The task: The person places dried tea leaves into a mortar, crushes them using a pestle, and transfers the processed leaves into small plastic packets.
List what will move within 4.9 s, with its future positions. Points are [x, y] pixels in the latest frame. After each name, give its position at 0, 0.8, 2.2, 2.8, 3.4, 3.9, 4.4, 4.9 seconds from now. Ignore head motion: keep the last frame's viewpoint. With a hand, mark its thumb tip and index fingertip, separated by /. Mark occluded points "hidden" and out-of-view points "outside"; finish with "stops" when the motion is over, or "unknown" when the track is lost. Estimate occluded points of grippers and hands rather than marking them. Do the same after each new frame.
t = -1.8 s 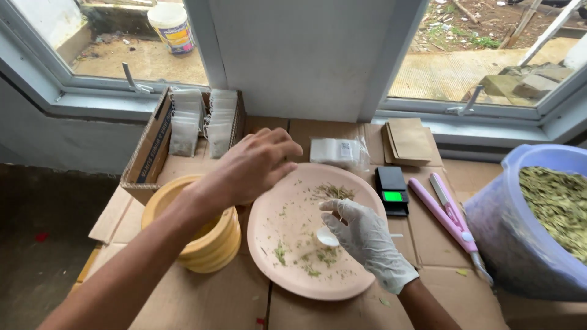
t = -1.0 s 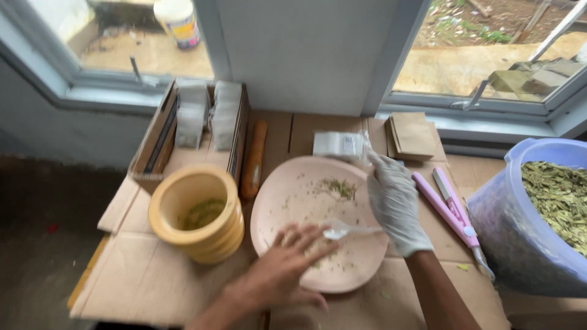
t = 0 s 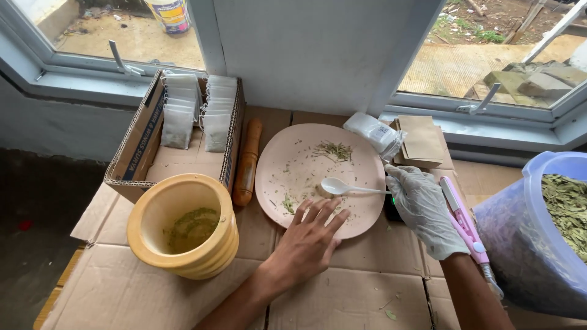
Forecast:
wooden mortar: [183, 226] [183, 226] [404, 253] [491, 255] [484, 235] [486, 238] [479, 237] [486, 240]
left hand: [336, 242]/[348, 211] [184, 203]/[168, 176] [410, 314]/[365, 203] [499, 308]/[477, 204] [493, 283]/[467, 186] [492, 286]/[474, 193] [475, 283]/[469, 193] [478, 287]/[485, 195]
right hand: [390, 181]/[387, 168] [221, 240]/[220, 201] [488, 314]/[473, 285] [579, 263]/outside outside [542, 231]/[513, 205] [557, 238]/[553, 224] outside

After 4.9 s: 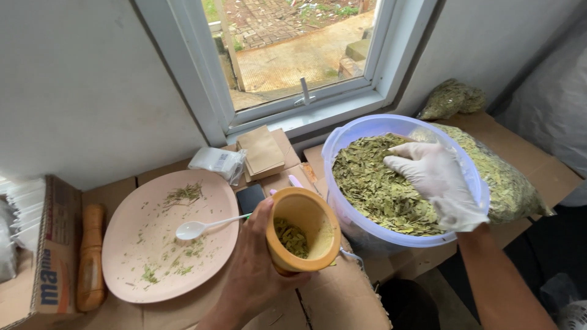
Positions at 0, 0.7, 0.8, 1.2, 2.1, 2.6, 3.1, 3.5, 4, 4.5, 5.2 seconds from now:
wooden mortar: [303, 231] [301, 233] [301, 231] [298, 231] [299, 235] [292, 243] [287, 239] [294, 234] [292, 235] [298, 233] [297, 233]
left hand: [314, 273]/[271, 201] [314, 275]/[272, 203] [316, 273]/[273, 203] [316, 276]/[272, 200] [313, 281]/[275, 195] [304, 291]/[270, 206] [300, 283]/[261, 200] [310, 278]/[272, 195] [305, 280]/[273, 194] [309, 278]/[275, 193] [310, 278]/[275, 192]
right hand: [383, 162]/[383, 153] [361, 192]/[362, 190] [365, 212]/[364, 196] [365, 203]/[361, 201] [307, 207]/[299, 200] [289, 256]/[272, 228] [297, 208]/[289, 208] [343, 186]/[333, 165] [364, 170]/[357, 163] [338, 177]/[329, 167] [364, 197]/[361, 186]

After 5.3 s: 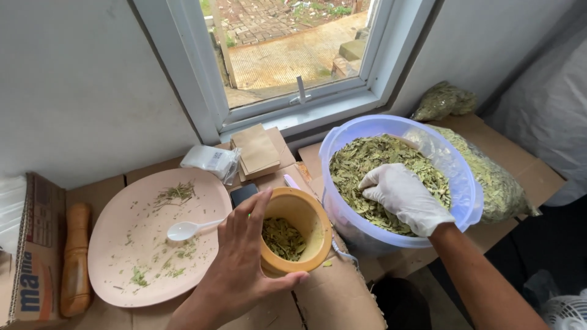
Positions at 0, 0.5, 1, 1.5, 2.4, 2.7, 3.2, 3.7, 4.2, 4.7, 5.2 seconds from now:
wooden mortar: [292, 233] [296, 231] [286, 235] [194, 306] [155, 327] [155, 327] [155, 327] [187, 323] [180, 329] stops
wooden pestle: [76, 259] [76, 259] [76, 259] [76, 259] [76, 216] [76, 201] [17, 299] outside [138, 329] outside [122, 324]
left hand: [307, 280]/[272, 192] [308, 277]/[274, 192] [296, 286]/[241, 210] outside/[97, 310] [74, 256]/[74, 242] [67, 241]/[50, 225] outside/[56, 291] [67, 323]/[126, 286] outside/[108, 280] outside/[109, 285] outside/[117, 292]
right hand: [363, 194]/[359, 190] [340, 185]/[334, 173] [278, 238]/[277, 232] outside/[148, 327] [47, 218]/[64, 202] [58, 190]/[85, 173] outside outside [95, 327]/outside outside [71, 315]/[91, 323]

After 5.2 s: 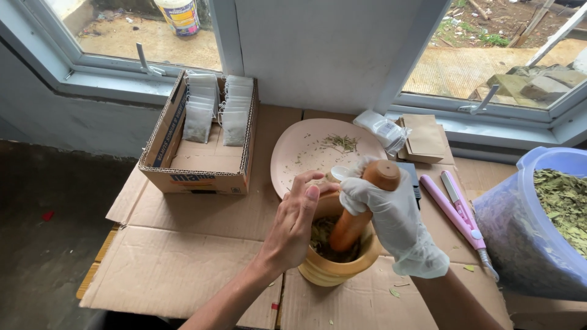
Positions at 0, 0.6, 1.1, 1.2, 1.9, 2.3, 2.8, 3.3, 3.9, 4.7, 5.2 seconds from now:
wooden pestle: [362, 207] [356, 218] [343, 220] [341, 215] [347, 210] [351, 220] [358, 218] [350, 214] [349, 221] [351, 210] [354, 203]
left hand: [312, 187]/[339, 186] [315, 188]/[326, 180] [312, 192]/[324, 189] [314, 191]/[325, 189] [316, 190]/[325, 181] [317, 190]/[326, 181] [315, 191]/[325, 183] [316, 191]/[323, 186] [319, 194]/[332, 188] [315, 193]/[326, 180] [317, 193]/[328, 188]
right hand: [337, 181]/[351, 194] [346, 189]/[346, 216] [333, 172]/[336, 210] [339, 182]/[336, 210] [348, 172]/[332, 213] [360, 160]/[347, 198] [386, 152]/[364, 194] [359, 159]/[350, 202] [346, 170]/[343, 212] [338, 179]/[342, 211] [339, 180]/[338, 210]

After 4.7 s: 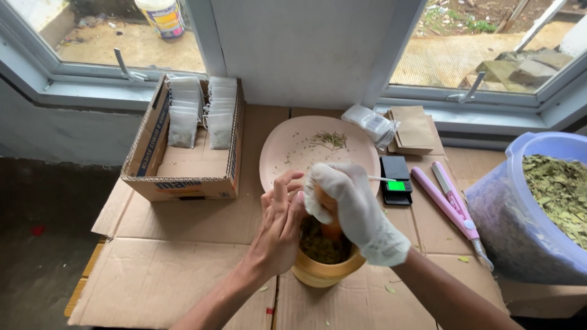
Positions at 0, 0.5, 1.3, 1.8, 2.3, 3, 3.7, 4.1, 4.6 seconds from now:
wooden pestle: [328, 209] [330, 202] [323, 202] [335, 220] [326, 212] [320, 202] [327, 216] [316, 203] [361, 203]
left hand: [297, 192]/[310, 177] [299, 192]/[312, 186] [296, 190]/[308, 184] [298, 192]/[309, 179] [296, 191]/[306, 182] [295, 190]/[307, 181] [295, 193]/[308, 185] [294, 191]/[310, 178] [329, 277]/[311, 173]
right hand: [317, 177]/[323, 209] [317, 178]/[319, 209] [332, 150]/[325, 188] [314, 182]/[325, 212] [316, 186]/[320, 215] [338, 151]/[321, 187] [307, 191]/[319, 221] [312, 158]/[306, 197] [391, 179]/[376, 197]

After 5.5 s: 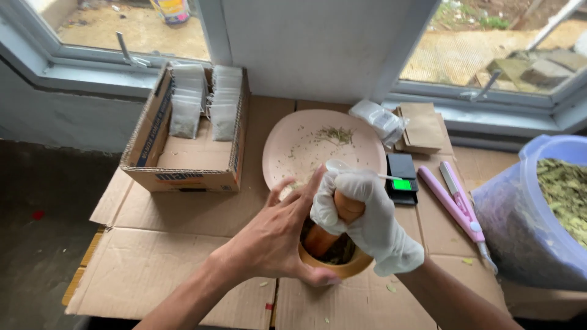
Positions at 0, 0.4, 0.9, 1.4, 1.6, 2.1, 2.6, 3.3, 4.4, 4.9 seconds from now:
wooden pestle: [334, 223] [328, 224] [332, 222] [337, 213] [341, 237] [337, 221] [326, 208] [346, 225] [339, 212] [351, 218]
left hand: [336, 290]/[321, 169] [336, 288]/[331, 196] [336, 288]/[324, 177] [337, 288]/[315, 168] [336, 287]/[314, 167] [338, 287]/[314, 165] [337, 279]/[333, 192] [338, 284]/[316, 168] [338, 286]/[323, 183] [336, 286]/[317, 169]
right hand: [333, 196]/[334, 225] [312, 180]/[320, 214] [319, 200]/[326, 230] [332, 193]/[326, 222] [335, 204]/[333, 236] [325, 202]/[326, 225] [324, 178]/[315, 204] [331, 179]/[344, 213] [340, 181]/[339, 220] [358, 160]/[368, 193]

